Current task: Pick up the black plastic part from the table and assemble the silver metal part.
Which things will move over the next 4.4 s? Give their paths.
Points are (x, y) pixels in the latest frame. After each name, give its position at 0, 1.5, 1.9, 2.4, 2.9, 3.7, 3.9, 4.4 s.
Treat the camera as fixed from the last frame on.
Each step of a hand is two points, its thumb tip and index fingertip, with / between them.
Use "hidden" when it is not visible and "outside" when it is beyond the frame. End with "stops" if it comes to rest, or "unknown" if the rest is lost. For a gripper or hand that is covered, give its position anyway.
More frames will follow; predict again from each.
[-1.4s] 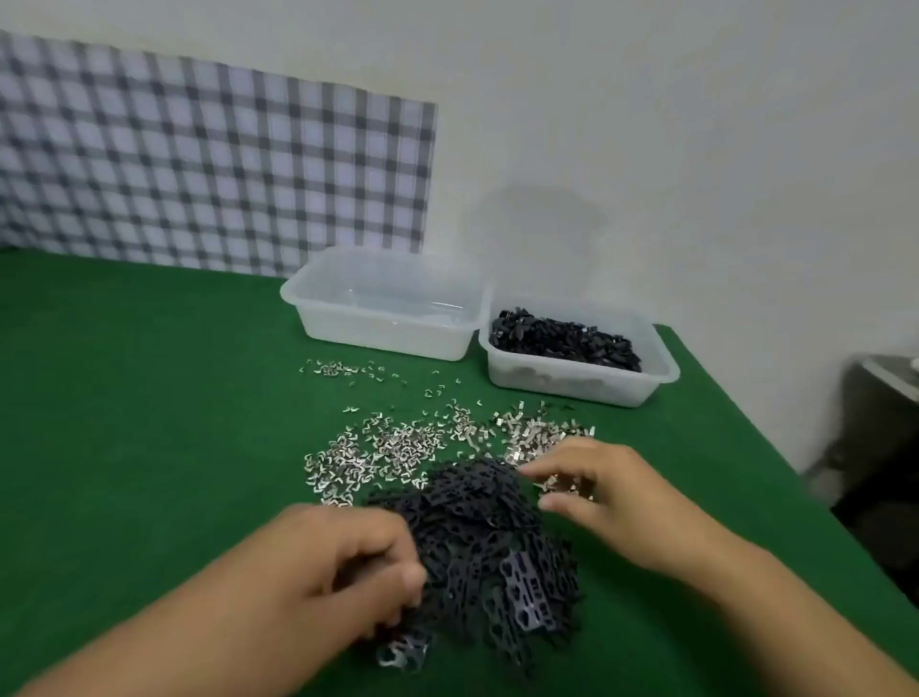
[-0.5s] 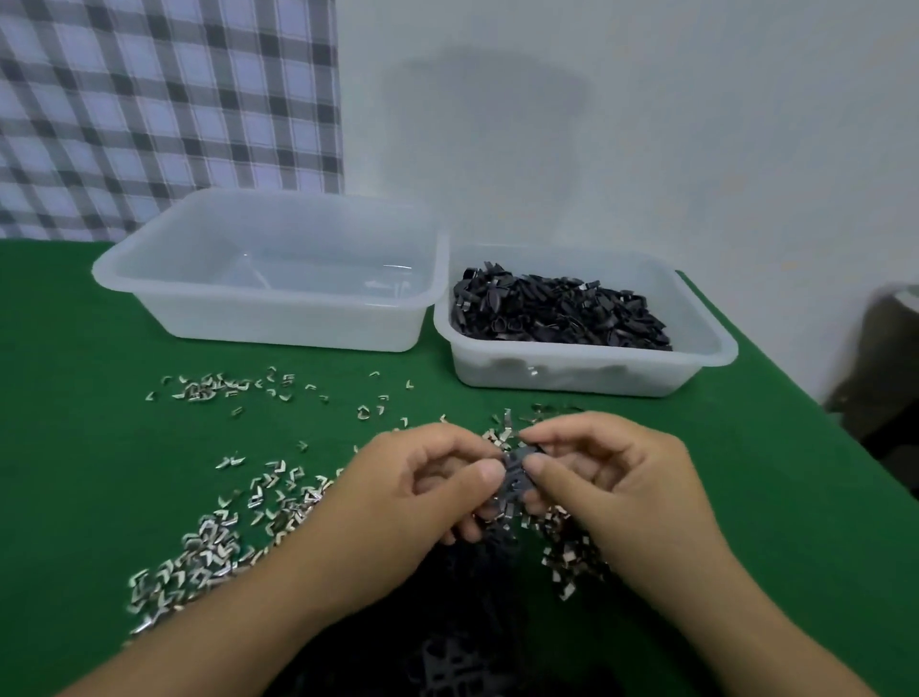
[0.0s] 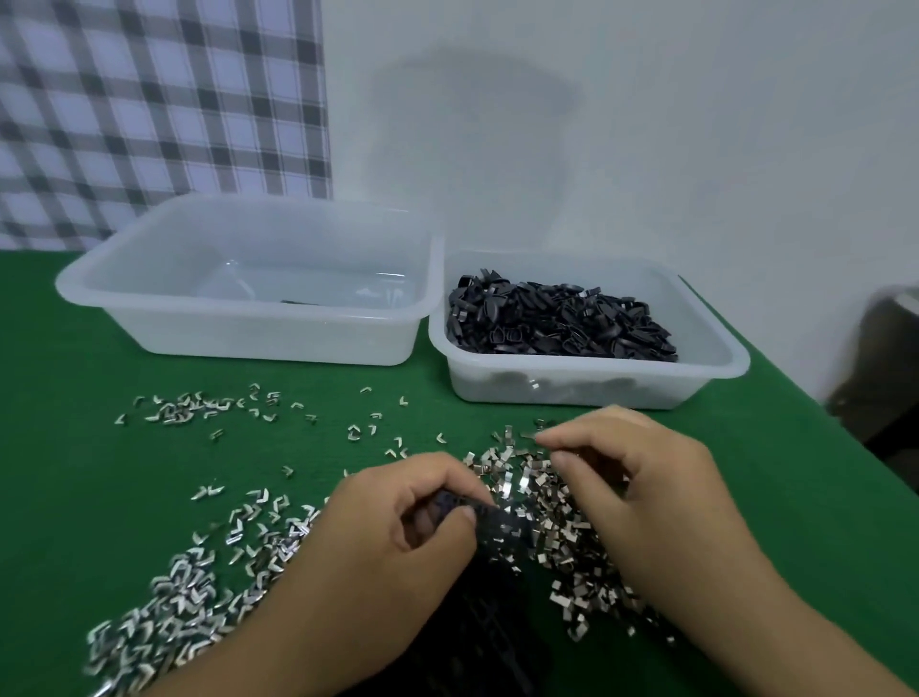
black plastic slotted frame: (485, 523) (464, 509) (444, 497) (491, 487) (495, 501) (489, 502) stops
left hand: (477, 510)/(505, 517) (505, 497)/(506, 495) (486, 486)/(483, 495) (485, 509)/(490, 477) (492, 519)/(493, 510) (493, 516)/(492, 507) (497, 518)/(496, 508) (498, 524)/(500, 507)
right hand: (548, 459)/(521, 443) (493, 497)/(475, 496) (500, 498)/(495, 488) (532, 479)/(527, 476) (526, 481)/(523, 485) (504, 498)/(501, 497) (513, 491)/(509, 491) (510, 487)/(506, 488)

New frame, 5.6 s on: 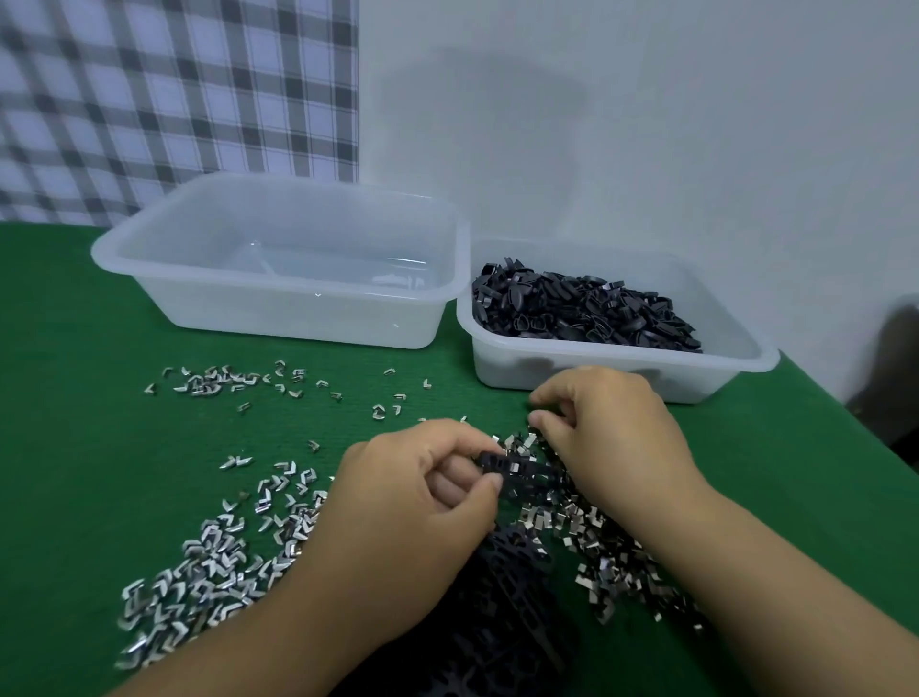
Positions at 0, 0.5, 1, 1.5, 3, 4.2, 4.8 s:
black plastic slotted frame: (521, 476) (511, 470) (507, 482) (512, 454) (512, 456) (426, 389) (480, 425)
small silver metal clip: (514, 467) (505, 462) (502, 450) (499, 439) hidden (417, 380) hidden
small silver metal clip: hidden (556, 440) (525, 470) (540, 445) (534, 447) (440, 374) hidden
left hand: (497, 478)/(516, 446) (495, 473)/(523, 431) (537, 484)/(537, 453) (481, 445)/(511, 428) (487, 469)/(525, 420) (410, 397)/(413, 367) (457, 426)/(467, 416)
right hand: (527, 403)/(524, 402) (557, 441)/(561, 444) (516, 478)/(537, 441) (552, 444)/(550, 442) (534, 459)/(545, 466) (465, 403)/(476, 417) (529, 429)/(516, 416)

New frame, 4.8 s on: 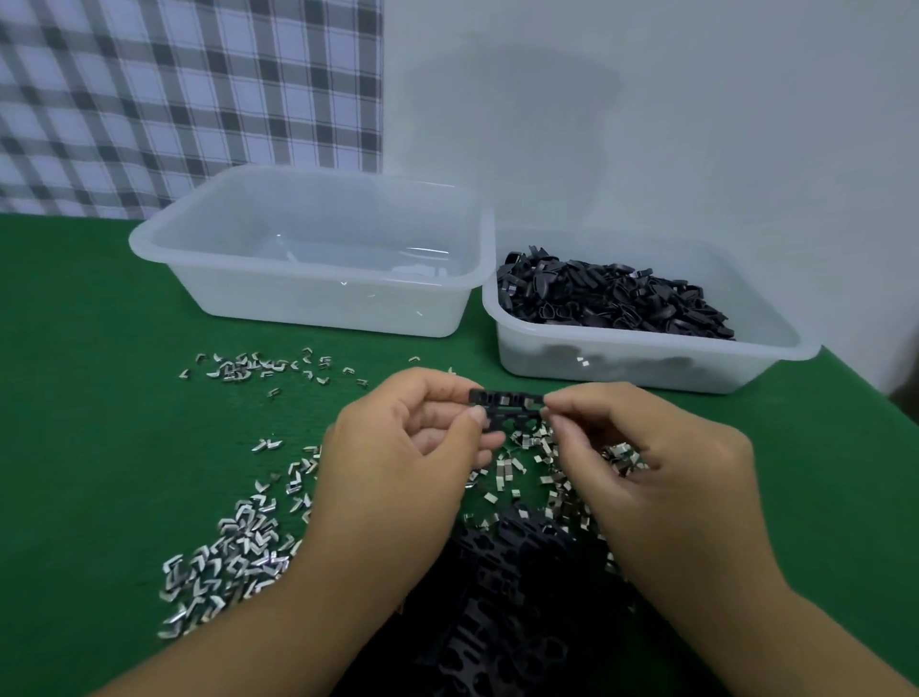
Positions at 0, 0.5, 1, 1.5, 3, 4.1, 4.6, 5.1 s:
black plastic slotted frame: (507, 410) (519, 426) (519, 429) (515, 433) (441, 370) (511, 412) (518, 421) (515, 428)
small silver metal clip: hidden hidden hidden hidden (430, 359) (499, 398) hidden hidden
small silver metal clip: hidden hidden hidden hidden (458, 357) (526, 402) hidden hidden
small bent silver metal piece: (543, 408) (524, 422) (524, 421) (519, 426) hidden hidden hidden hidden
small bent silver metal piece: hidden hidden hidden hidden hidden (546, 396) (533, 414) hidden
left hand: (484, 411)/(495, 401) (511, 433)/(517, 410) (519, 439)/(519, 431) (515, 447)/(524, 426) (408, 370)/(418, 347) (486, 410)/(499, 388) (503, 423)/(514, 395) (489, 428)/(521, 412)
right hand: (557, 415)/(544, 401) (537, 423)/(527, 415) (535, 420)/(528, 414) (524, 434)/(516, 424) (468, 417)/(450, 409) (557, 398)/(549, 385) (543, 414)/(542, 409) (523, 434)/(517, 403)

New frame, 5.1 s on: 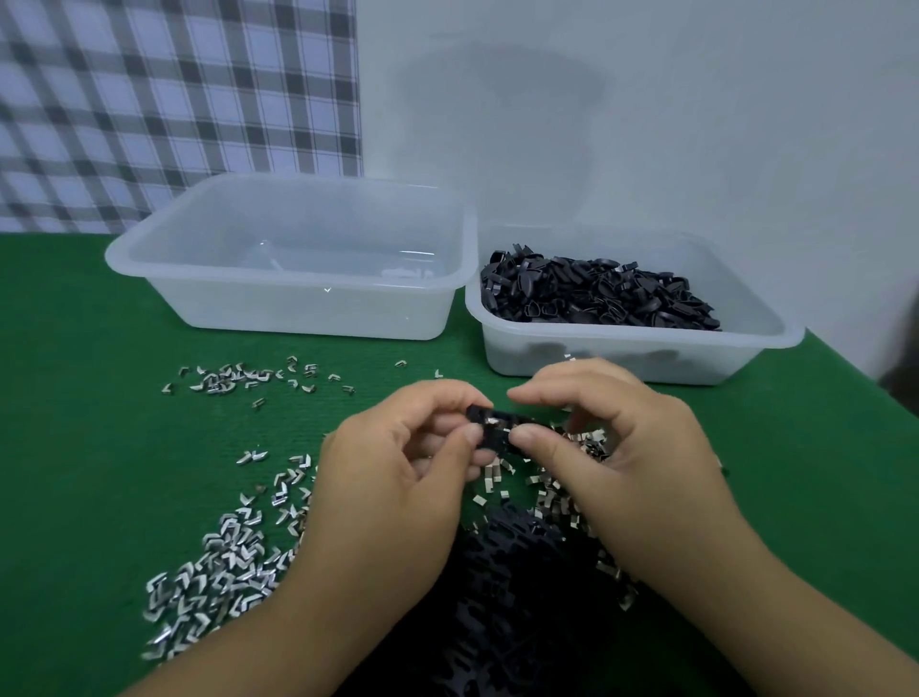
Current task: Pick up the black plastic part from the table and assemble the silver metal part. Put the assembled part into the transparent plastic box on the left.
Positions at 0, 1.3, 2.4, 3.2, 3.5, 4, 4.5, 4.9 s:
black plastic slotted frame: (500, 430) (494, 424) (493, 425) (488, 425) (488, 425) (461, 232) hidden hidden
small black plastic cap: hidden hidden (531, 413) (529, 415) (528, 418) (498, 220) hidden hidden
left hand: (474, 430)/(504, 413) (490, 425)/(488, 402) (465, 400)/(474, 393) (465, 405)/(481, 404) (462, 406)/(483, 414) (415, 368)/(470, 366) (422, 379)/(465, 403) (433, 388)/(475, 412)
right hand: (507, 435)/(500, 404) (541, 307)/(519, 303) (535, 425)/(510, 396) (525, 422)/(507, 410) (520, 427)/(502, 421) (501, 217)/(484, 207) (430, 284)/(420, 283) (533, 618)/(500, 544)

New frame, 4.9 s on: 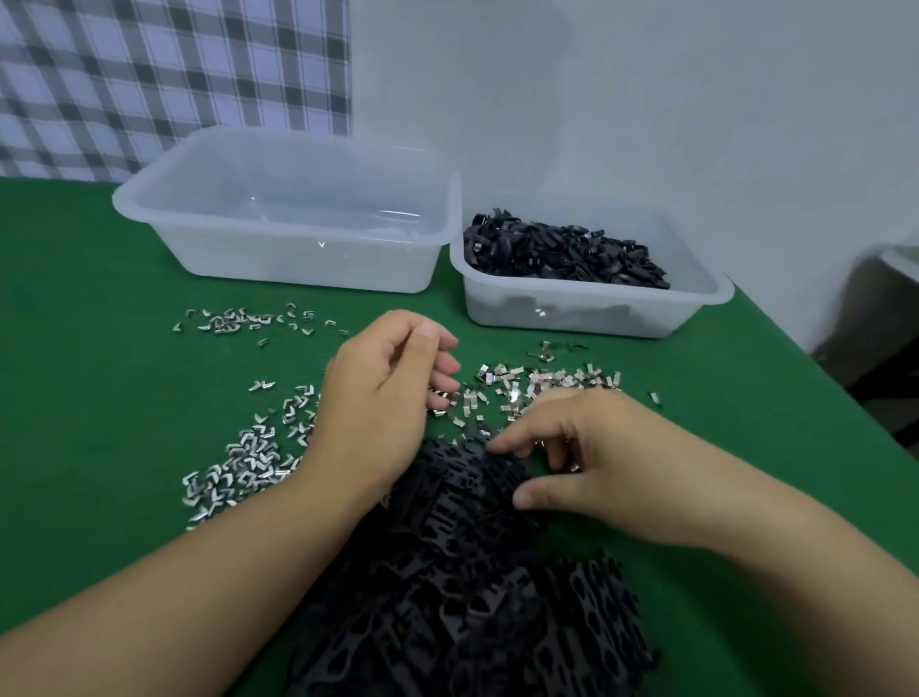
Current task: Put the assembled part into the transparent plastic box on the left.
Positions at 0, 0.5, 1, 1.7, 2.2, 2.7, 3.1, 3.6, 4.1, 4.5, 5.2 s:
black plastic slotted frame: hidden (494, 350) (461, 349) (436, 331) (436, 336) (463, 384) (474, 369) (475, 355) stops
small silver metal clip: hidden hidden hidden hidden hidden (481, 362) (494, 331) (479, 346) (479, 347) (479, 352) (458, 337)
left hand: (422, 326)/(457, 346) (442, 332)/(475, 343) (457, 351)/(439, 330) (424, 321)/(425, 310) (423, 327)/(426, 311) (472, 357)/(478, 355) (451, 351)/(477, 332) (461, 361)/(463, 335) (463, 362)/(466, 341) (468, 365)/(473, 346) (475, 363)/(475, 336)
right hand: (499, 500)/(474, 449) (503, 371)/(510, 346) (497, 359)/(476, 337) (482, 382)/(460, 373) (464, 398)/(465, 401) (483, 364)/(489, 366) (511, 332)/(508, 333) (495, 348)/(496, 349) (494, 348)/(496, 349) (493, 353)/(493, 348) (474, 354)/(477, 355)

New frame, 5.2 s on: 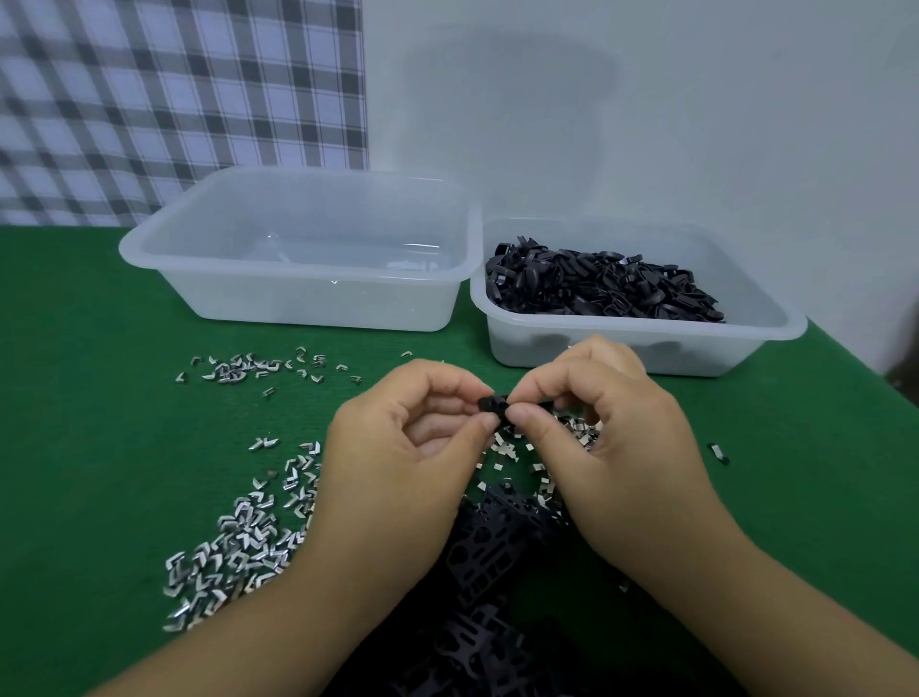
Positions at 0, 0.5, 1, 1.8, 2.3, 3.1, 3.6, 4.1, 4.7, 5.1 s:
black plastic slotted frame: (503, 411) (472, 386) (472, 400) (474, 408) (498, 429) (495, 408) (500, 413) (504, 421) (496, 398) (441, 366)
small silver metal clip: (481, 388) (463, 376) (463, 388) (465, 394) (472, 395) (483, 395) (488, 401) (492, 407) (485, 389) (429, 360)
small silver metal clip: hidden hidden (525, 404) (526, 416) (512, 404) (521, 396) (520, 401) (517, 408) (508, 389) (456, 353)
left hand: (503, 419)/(501, 391) (444, 391)/(461, 355) (445, 398)/(475, 370) (447, 405)/(479, 381) (503, 415)/(514, 406) (475, 408)/(495, 375) (480, 411)/(506, 379) (482, 419)/(512, 388) (480, 409)/(485, 383) (423, 373)/(414, 350)
right hand: (500, 409)/(504, 412) (503, 465)/(488, 452) (529, 412)/(525, 414) (524, 416)/(524, 404) (517, 408)/(513, 404) (540, 394)/(539, 389) (543, 392)/(545, 396) (524, 410)/(524, 410) (512, 385)/(513, 395) (486, 395)/(470, 398)

